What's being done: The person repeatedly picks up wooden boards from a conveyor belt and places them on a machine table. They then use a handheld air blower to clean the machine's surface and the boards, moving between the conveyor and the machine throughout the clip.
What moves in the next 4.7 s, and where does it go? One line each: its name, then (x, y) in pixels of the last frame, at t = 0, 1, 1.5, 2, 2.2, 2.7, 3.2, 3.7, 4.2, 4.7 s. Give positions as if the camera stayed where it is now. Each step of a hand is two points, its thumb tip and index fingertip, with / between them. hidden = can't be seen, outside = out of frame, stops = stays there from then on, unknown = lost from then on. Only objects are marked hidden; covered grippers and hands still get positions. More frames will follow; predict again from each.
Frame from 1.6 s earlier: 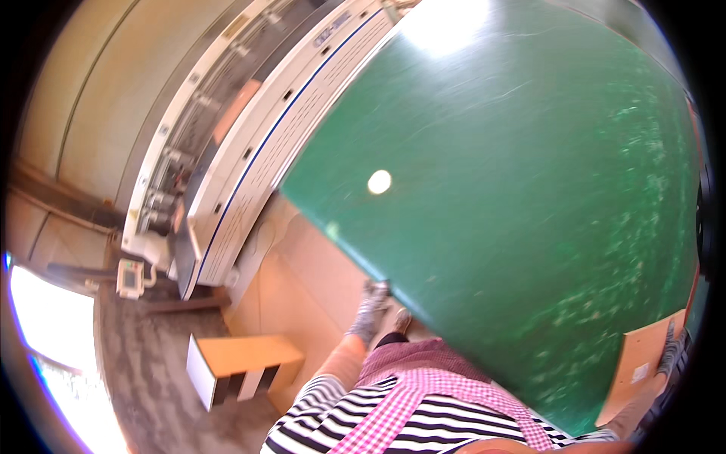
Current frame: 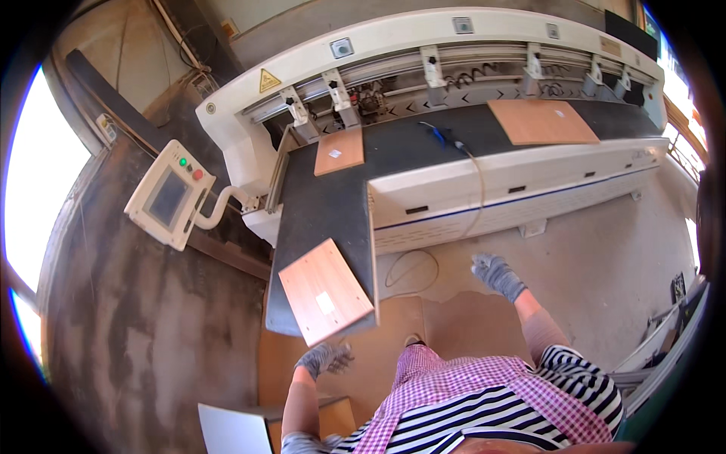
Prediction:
small wooden board with white label: (339, 150) (333, 160) (417, 163) stops
left hand: (321, 331)/(323, 326) (358, 169)/(341, 177) (347, 179)/(336, 184) (441, 398)/(428, 410) outside unknown
right hand: (470, 267)/(472, 260) (352, 155)/(349, 151) (349, 77)/(343, 64) (342, 190)/(334, 183) (335, 347)/(323, 345) unknown

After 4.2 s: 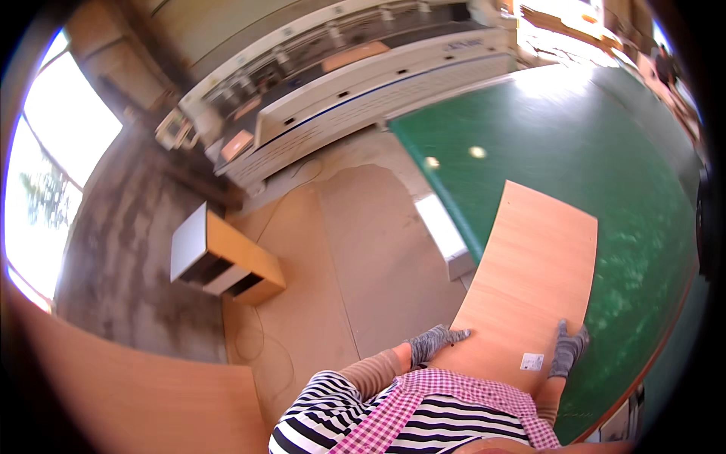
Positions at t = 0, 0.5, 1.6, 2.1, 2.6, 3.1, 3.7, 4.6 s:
long wooden board with white label: (529, 289) (291, 221) (162, 271) stops
left hand: (472, 330)/(470, 329) (285, 289)/(296, 285) (192, 273)/(188, 283) (278, 125)/(276, 120) (316, 107)/(318, 100) (243, 126)/(238, 128) (236, 125)/(232, 128) (251, 120)/(244, 120)
right hand: (565, 325)/(584, 326) (385, 214)/(393, 211) (277, 187)/(280, 188) (331, 144)/(335, 144) (361, 196)/(364, 202) (306, 112)/(307, 113) (258, 114)/(263, 112) (244, 116)/(246, 112)

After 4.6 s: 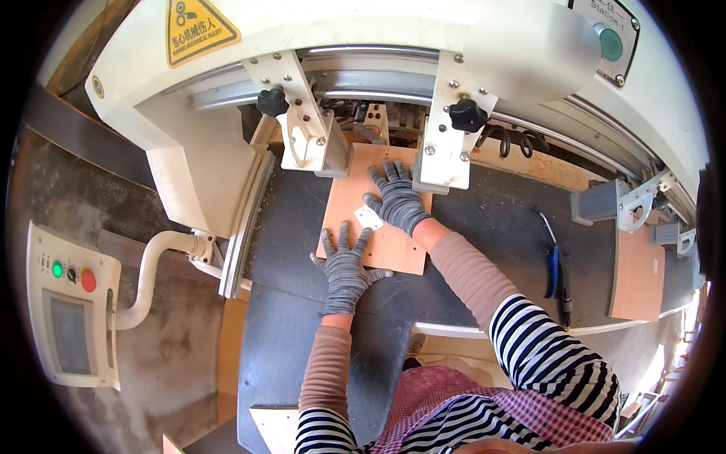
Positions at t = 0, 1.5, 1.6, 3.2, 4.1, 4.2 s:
small wooden board with white label: (375, 209) hidden hidden hidden hidden (505, 361)
right hand: (370, 198)/(376, 169) outside outside unknown

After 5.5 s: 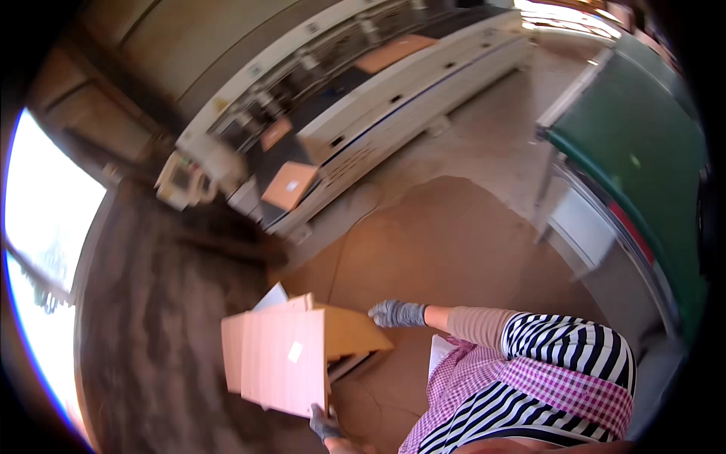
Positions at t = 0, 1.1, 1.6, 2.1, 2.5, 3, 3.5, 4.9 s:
squarish wooden board with white label: (284, 360) hidden hidden hidden hidden hidden (350, 200) hidden
large plain wooden board: hidden hidden hidden hidden hidden hidden (655, 190) (267, 257)
left hand: (313, 404)/(317, 402) (685, 191)/(683, 170) (695, 173)/(692, 157) unknown

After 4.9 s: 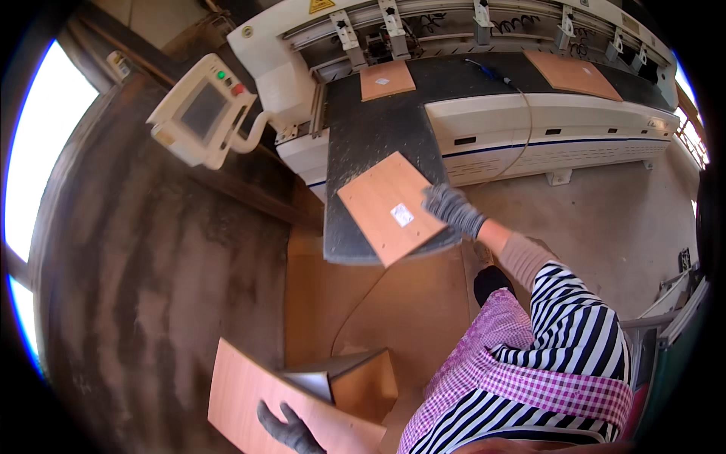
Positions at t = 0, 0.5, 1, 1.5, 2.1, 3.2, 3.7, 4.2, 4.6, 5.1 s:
small wooden board with white label: (387, 79) (387, 79) (396, 84) (405, 87) (388, 72) hidden hidden hidden hidden hidden
large plain wooden board: (284, 406) (270, 398) (258, 389) (258, 389) (258, 389) (258, 389) hidden hidden hidden hidden
left hand: (287, 401)/(264, 398) (359, 102)/(345, 103) (372, 99)/(359, 99) (403, 122)/(386, 118) (431, 143)/(414, 145) unknown
right hand: (424, 203)/(423, 191) (418, 90)/(424, 87) (409, 98)/(413, 91) (414, 107)/(406, 91) (399, 86)/(391, 74) (421, 349)/(406, 349) unknown

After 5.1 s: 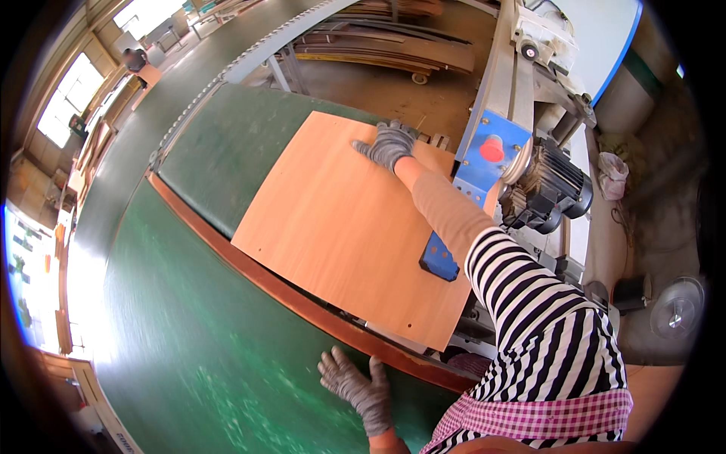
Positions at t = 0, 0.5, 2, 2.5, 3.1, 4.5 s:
large plain wooden board: (357, 227) (336, 453) hidden hidden hidden hidden
left hand: (377, 358)/(334, 351) outside unknown
right hand: (356, 143)/(386, 123) (321, 342)/(328, 303) unknown

